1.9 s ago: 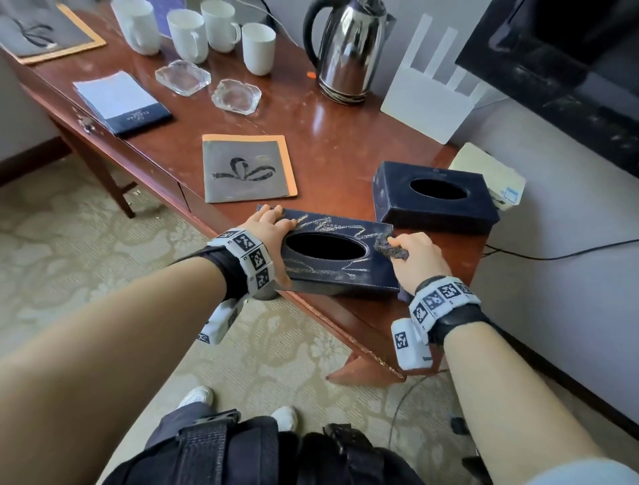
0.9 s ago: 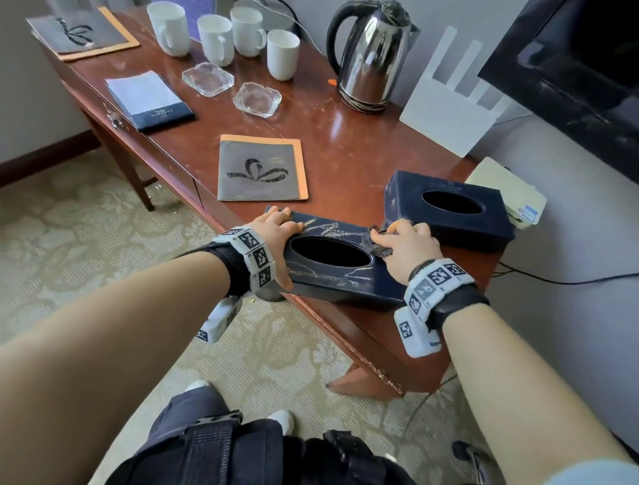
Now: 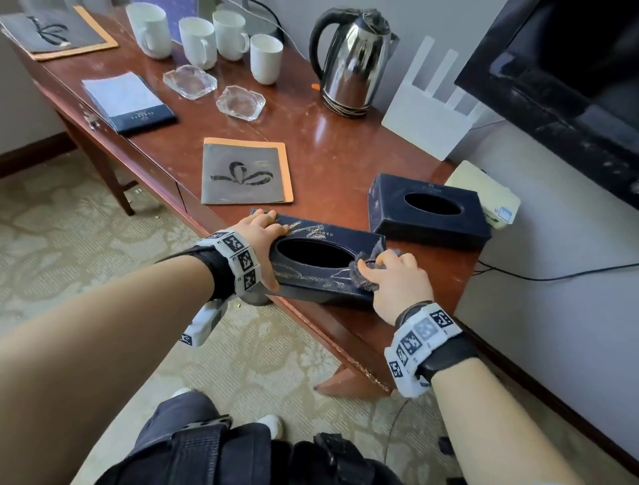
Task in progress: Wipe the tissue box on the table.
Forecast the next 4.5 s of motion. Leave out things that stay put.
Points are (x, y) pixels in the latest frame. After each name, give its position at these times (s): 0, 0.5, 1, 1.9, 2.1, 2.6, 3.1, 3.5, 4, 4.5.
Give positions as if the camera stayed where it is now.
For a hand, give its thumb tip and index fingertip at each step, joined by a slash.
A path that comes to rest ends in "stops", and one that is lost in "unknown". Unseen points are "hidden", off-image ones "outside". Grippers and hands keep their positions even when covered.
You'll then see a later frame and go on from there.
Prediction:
dark navy tissue box: (319, 259) (321, 259) (320, 260) (313, 251) (312, 249) (316, 248) (315, 248) (317, 245) (318, 244) (301, 235)
gray cleaning cloth: (366, 270) (369, 283) (365, 291) (330, 273) (360, 271) (346, 264) (300, 274) (287, 268) (266, 264) (284, 261)
left hand: (278, 289)/(287, 223) (277, 290)/(287, 224) (280, 289)/(291, 224) (258, 287)/(292, 223) (258, 287)/(292, 224) (263, 286)/(295, 223) (257, 283)/(275, 210) (262, 282)/(276, 210) (263, 279)/(278, 209) (263, 285)/(251, 218)
right hand: (381, 282)/(354, 256) (372, 300)/(357, 265) (371, 308)/(368, 273) (336, 290)/(340, 256) (366, 287)/(371, 261) (353, 281)/(356, 252) (307, 285)/(302, 251) (291, 277)/(286, 247) (274, 278)/(267, 255) (288, 252)/(271, 249)

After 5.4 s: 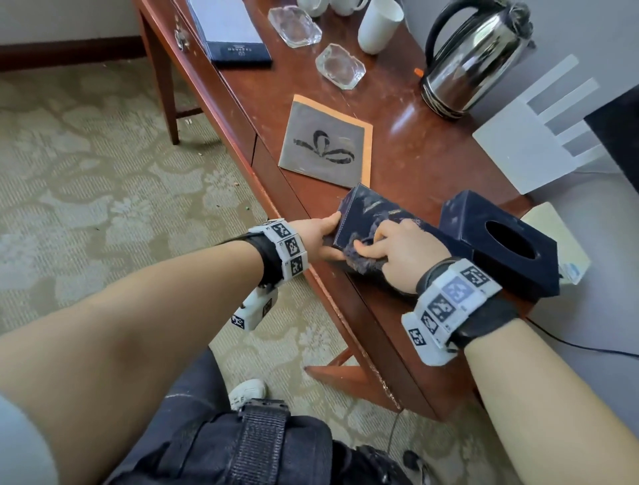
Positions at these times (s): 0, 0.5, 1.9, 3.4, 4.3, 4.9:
dark navy tissue box: (397, 238) (403, 246) (396, 244) (403, 249) stops
gray cleaning cloth: (365, 260) (400, 222) (401, 221) (427, 244) (426, 271) (457, 273)
left hand: (344, 255)/(335, 208) (354, 238)/(343, 206) (353, 237)/(345, 220) (354, 238)/(347, 213) (354, 239)/(341, 218) (352, 238)/(341, 221)
right hand: (386, 252)/(347, 241) (421, 228)/(392, 210) (420, 235)/(402, 205) (460, 249)/(423, 226) (441, 277)/(422, 253) (475, 302)/(455, 261)

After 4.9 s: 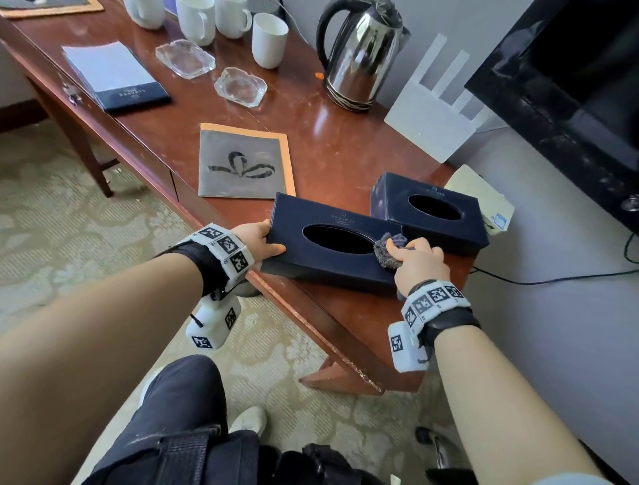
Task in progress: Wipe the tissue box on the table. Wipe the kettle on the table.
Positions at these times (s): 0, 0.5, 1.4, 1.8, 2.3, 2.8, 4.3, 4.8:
dark navy tissue box: (335, 243) (335, 243) (330, 241) (329, 242) (337, 245) (356, 254) (332, 167) (332, 167)
gray cleaning cloth: (389, 250) (390, 256) (305, 224) (336, 224) (417, 281) (411, 337) (392, 104) (382, 74)
left hand: (283, 245)/(271, 232) (282, 243)/(270, 226) (283, 243)/(276, 231) (285, 243)/(278, 228) (284, 243)/(279, 225) (329, 216)/(320, 198) (326, 43)/(330, 26) outside
right hand: (410, 272)/(385, 240) (412, 267)/(383, 242) (322, 226)/(303, 210) (363, 227)/(330, 210) (423, 282)/(413, 261) (411, 319)/(415, 330) (406, 87)/(414, 62) (392, 57)/(399, 42)

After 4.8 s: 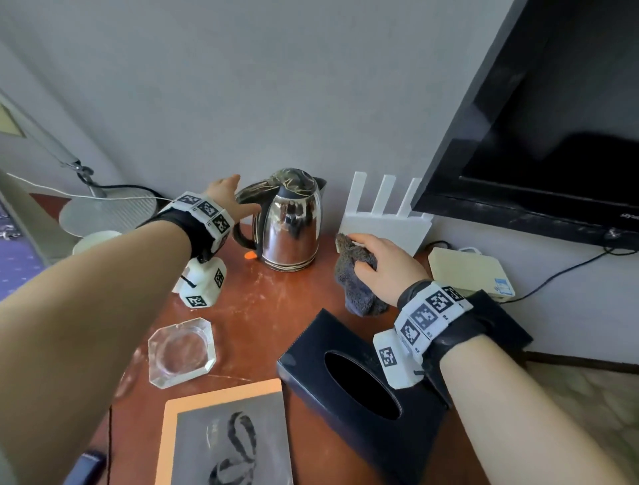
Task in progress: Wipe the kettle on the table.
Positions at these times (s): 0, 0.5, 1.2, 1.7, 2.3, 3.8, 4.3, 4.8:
gray cleaning cloth: (356, 277) (359, 279) (416, 285) outside outside (615, 479) outside outside
stainless steel electric kettle: (289, 220) (289, 219) (308, 218) (478, 396) outside outside outside outside
left hand: (258, 205)/(235, 173) (266, 200)/(260, 189) (284, 191)/(283, 168) (509, 417)/(502, 353) outside outside outside outside
right hand: (358, 259)/(349, 231) (359, 262)/(351, 237) (424, 269)/(416, 233) outside outside outside/(603, 452) outside outside

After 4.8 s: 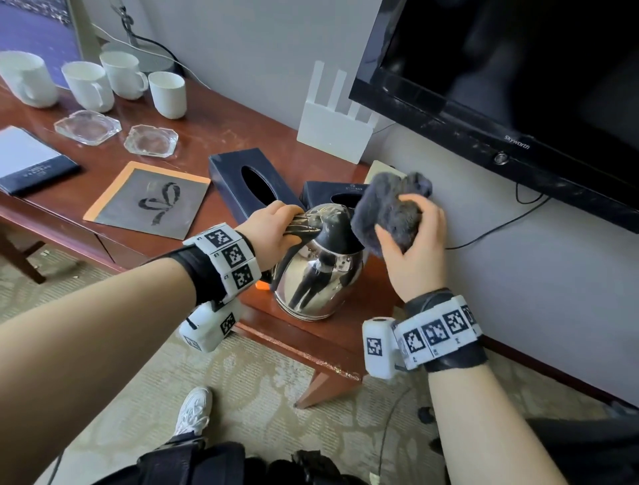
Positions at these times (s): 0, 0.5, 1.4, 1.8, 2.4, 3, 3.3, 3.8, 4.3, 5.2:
gray cleaning cloth: (388, 211) (316, 199) (329, 187) (333, 191) (352, 214) (307, 219) (328, 224) (325, 234) (322, 216) (308, 229)
stainless steel electric kettle: (319, 263) (313, 268) (315, 262) (316, 263) (319, 266) (293, 274) (301, 268) stops
left hand: (296, 235)/(300, 209) (297, 235)/(296, 206) (298, 235)/(300, 208) (297, 236)/(300, 210) (305, 243)/(305, 216) (292, 261)/(295, 248) (287, 272)/(293, 248) (291, 276)/(298, 254) (291, 276)/(300, 254) (285, 286)/(290, 270)
right hand: (378, 229)/(399, 201) (319, 206)/(319, 176) (326, 195)/(326, 188) (347, 202)/(325, 180) (373, 236)/(340, 212) (309, 262)/(290, 222) (345, 256)/(336, 210) (337, 276)/(326, 225) (308, 258)/(317, 218) (304, 239)/(309, 223)

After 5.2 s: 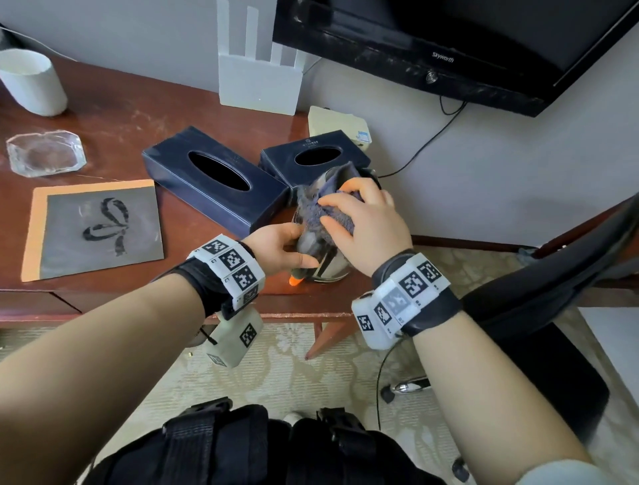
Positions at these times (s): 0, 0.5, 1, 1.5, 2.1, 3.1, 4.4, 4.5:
gray cleaning cloth: (326, 202) (359, 180) (362, 157) (359, 150) (358, 158) (358, 166) (357, 155) (362, 157)
stainless steel electric kettle: (323, 245) (331, 230) (342, 217) (349, 212) (351, 216) (353, 213) (344, 204) (344, 207)
left hand: (317, 264)/(309, 246) (341, 261)/(326, 246) (362, 216)/(333, 220) (368, 202)/(339, 209) (371, 195)/(345, 207) (356, 210)/(345, 203) (334, 153)/(342, 182) (331, 153)/(342, 184)
right hand: (327, 214)/(321, 196) (365, 170)/(358, 155) (352, 160)/(347, 143) (355, 155)/(344, 143) (359, 157)/(344, 156) (354, 177)/(347, 158) (357, 169)/(359, 157) (359, 172)/(361, 156)

